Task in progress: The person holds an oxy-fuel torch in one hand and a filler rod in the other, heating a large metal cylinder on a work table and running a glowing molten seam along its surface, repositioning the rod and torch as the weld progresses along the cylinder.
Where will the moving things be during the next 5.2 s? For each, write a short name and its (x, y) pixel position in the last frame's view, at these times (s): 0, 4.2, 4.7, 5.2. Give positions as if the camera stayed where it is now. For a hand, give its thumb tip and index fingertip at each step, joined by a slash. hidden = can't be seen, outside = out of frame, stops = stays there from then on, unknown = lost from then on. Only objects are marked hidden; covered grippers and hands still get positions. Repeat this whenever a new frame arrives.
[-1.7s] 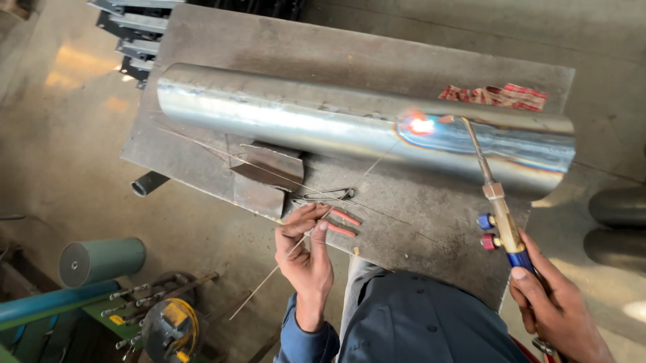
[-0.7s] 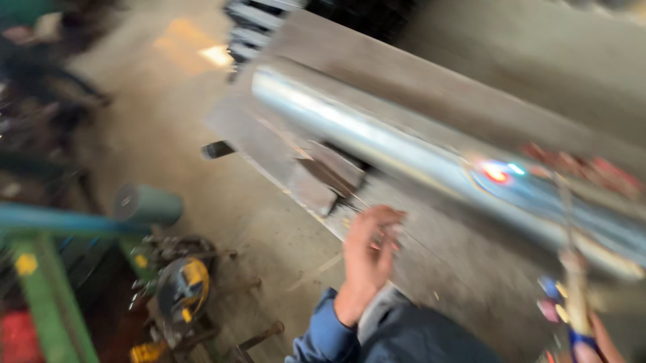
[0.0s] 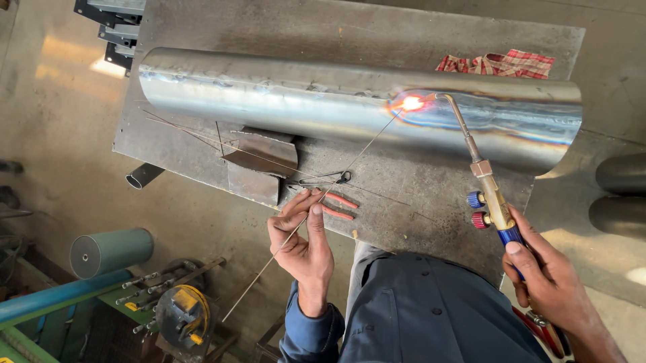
brass oxy-fuel torch with blue handle: (495, 200) hidden (554, 162) (545, 150)
thin metal filler rod: (308, 215) (329, 212) (322, 187) (314, 189)
left hand: (316, 206)/(305, 219) (322, 186)/(313, 172) (329, 176)/(321, 167) (415, 256)/(423, 253)

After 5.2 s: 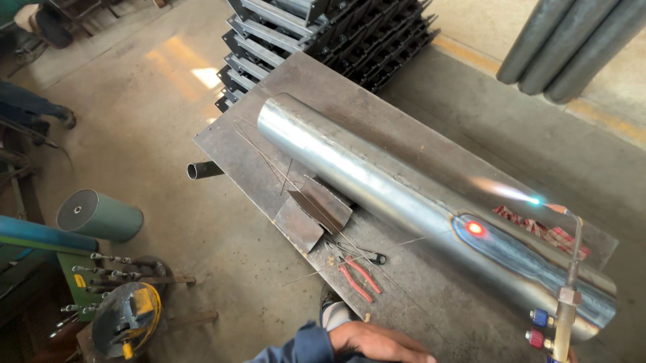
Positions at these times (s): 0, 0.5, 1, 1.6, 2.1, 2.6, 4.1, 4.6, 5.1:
brass oxy-fuel torch with blue handle: (564, 323) (563, 328) (555, 331) (551, 334) (542, 333) (533, 331) (532, 336) (526, 339) (518, 341)
thin metal filler rod: (363, 255) (363, 255) (363, 255) (362, 258) (359, 266) (372, 273) (365, 266) (358, 265) (369, 256)
left hand: (429, 362)/outside outside outside (382, 262)/(389, 252) (377, 265)/(387, 261) (381, 275)/(389, 268) (375, 268)/(370, 267) (375, 263)/(366, 260) (374, 261)/(375, 253)
right hand: (556, 300)/(528, 295) (558, 306)/(527, 302) (558, 318)/(529, 313) outside/(547, 328) outside/(542, 346) outside/(536, 353) outside/(538, 349) outside/(537, 359) outside/(531, 353)

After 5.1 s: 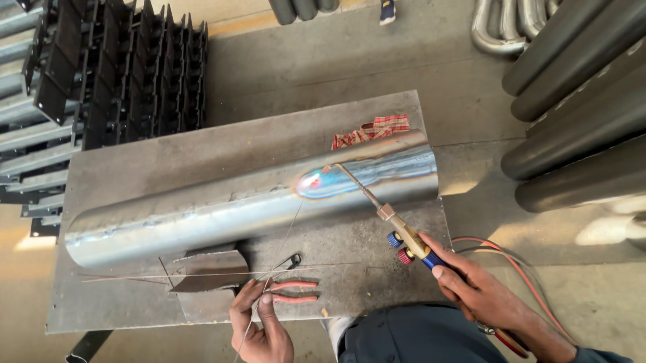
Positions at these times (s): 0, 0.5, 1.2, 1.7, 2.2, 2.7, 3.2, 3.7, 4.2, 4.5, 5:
thin metal filler rod: (265, 287) (266, 281) (255, 314) (254, 318) (256, 317) (254, 316) (252, 315) (254, 312) (254, 309) stops
left hand: (264, 294)/(259, 287) (274, 285)/(256, 274) (262, 297)/(254, 305) (261, 301)/(254, 317) (262, 303)/(254, 316) (260, 302)/(250, 316) (256, 300)/(247, 315) (260, 297)/(250, 311) (260, 294)/(249, 308) stops

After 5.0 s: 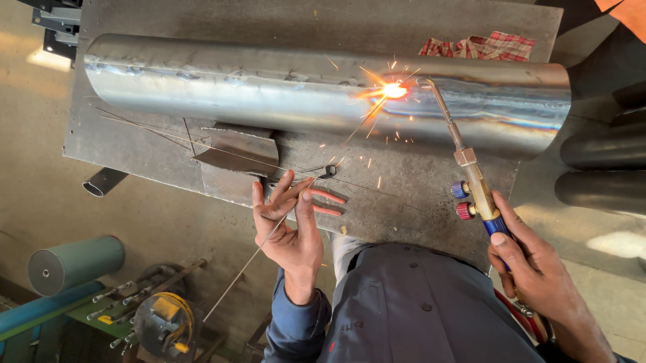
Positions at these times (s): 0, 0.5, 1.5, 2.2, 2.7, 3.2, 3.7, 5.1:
brass oxy-fuel torch with blue handle: (478, 190) (478, 187) (475, 186) (471, 184) stops
thin metal filler rod: (294, 207) (292, 203) (292, 197) (289, 196) (289, 195) (288, 194) (286, 192) (284, 190)
left hand: (305, 192)/(291, 202) (304, 187)/(291, 197) (303, 181)/(292, 190) (303, 178)/(291, 186) (303, 175)/(292, 183) (303, 175)/(291, 183) (303, 172)/(291, 179) (298, 173)/(285, 177)
right hand: (493, 237)/(494, 197) (492, 233)/(493, 195) (490, 231)/(490, 193) (486, 230)/(487, 193) (484, 228)/(485, 191) (483, 228)/(483, 190) (489, 231)/(486, 192) (484, 227)/(484, 189)

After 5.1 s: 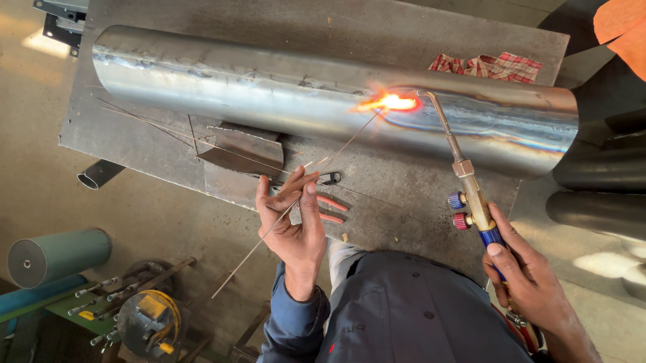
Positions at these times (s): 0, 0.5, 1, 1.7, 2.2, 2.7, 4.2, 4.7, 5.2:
left hand: (312, 186)/(299, 189) (312, 184)/(298, 184) (310, 181)/(294, 180) (309, 178)/(294, 183) (309, 181)/(296, 185) (299, 193)/(286, 200) (305, 188)/(290, 192) stops

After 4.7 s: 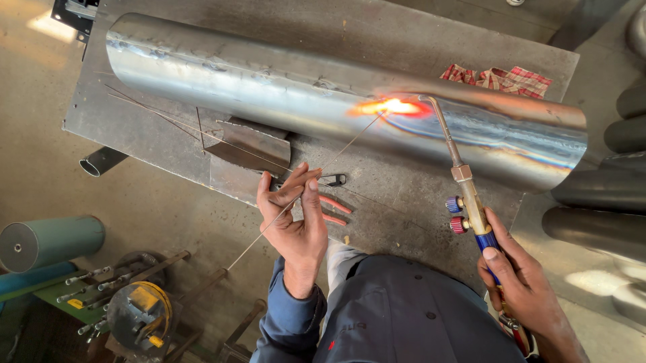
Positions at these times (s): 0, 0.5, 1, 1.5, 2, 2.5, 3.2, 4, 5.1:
brass oxy-fuel torch with blue handle: (472, 204) (471, 203) (471, 203) (472, 205) (474, 207) (472, 204) (469, 204) (467, 202) (481, 224)
thin metal filler rod: (302, 194) (301, 191) (304, 190) (304, 186) (303, 193) (306, 191) (305, 188) (305, 185) (287, 180)
left hand: (313, 182)/(296, 183) (312, 181)/(296, 185) (313, 181)/(295, 185) (309, 182)/(296, 186) (300, 194)/(285, 204) (304, 193)/(290, 197) (303, 188)/(288, 193) (304, 187)/(288, 188) (275, 192)/(285, 177)
right hand: (485, 251)/(486, 214) (485, 250)/(486, 213) (485, 250)/(485, 213) (489, 254)/(485, 213) (489, 254)/(486, 215) (485, 251)/(485, 214) (483, 250)/(483, 214) (482, 249)/(482, 213) (492, 280)/(484, 228)

